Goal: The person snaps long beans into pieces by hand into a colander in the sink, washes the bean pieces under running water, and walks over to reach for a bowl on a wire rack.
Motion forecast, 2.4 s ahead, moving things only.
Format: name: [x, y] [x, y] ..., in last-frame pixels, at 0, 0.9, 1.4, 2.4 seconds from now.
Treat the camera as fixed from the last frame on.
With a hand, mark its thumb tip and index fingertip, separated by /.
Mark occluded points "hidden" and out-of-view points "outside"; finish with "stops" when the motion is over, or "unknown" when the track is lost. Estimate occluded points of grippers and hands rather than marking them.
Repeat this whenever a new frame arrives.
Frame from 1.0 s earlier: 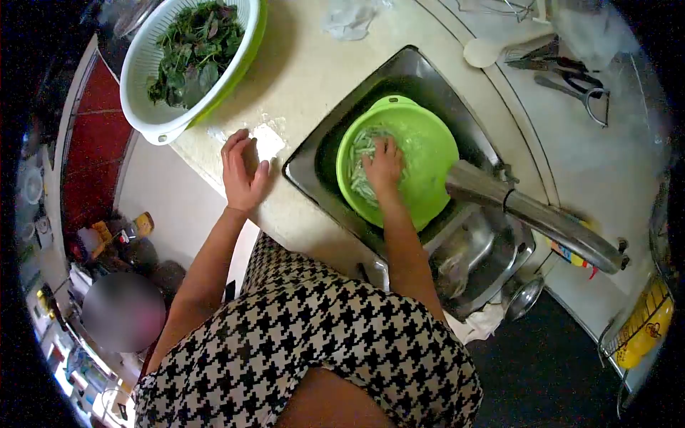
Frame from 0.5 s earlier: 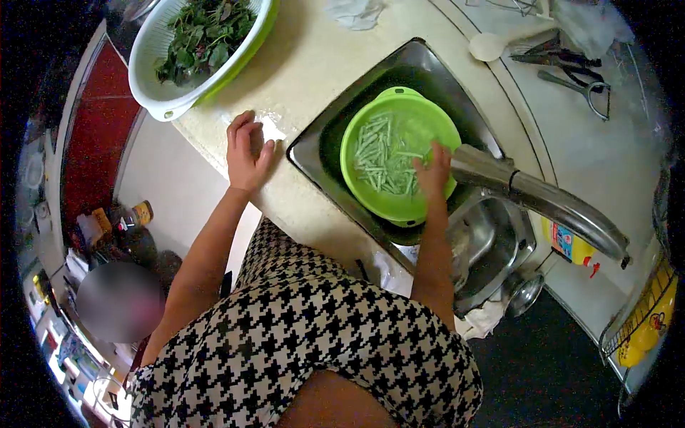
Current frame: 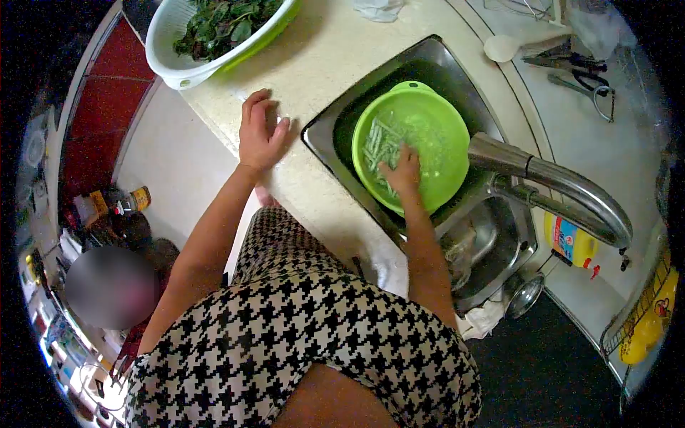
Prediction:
left hand: [286, 121]/[274, 104] [184, 276]/[182, 276] [196, 276]/[197, 276] [86, 305]/[92, 295]
right hand: [386, 164]/[407, 143] [336, 137]/[349, 126] [148, 150]/[146, 131] [134, 188]/[136, 180]

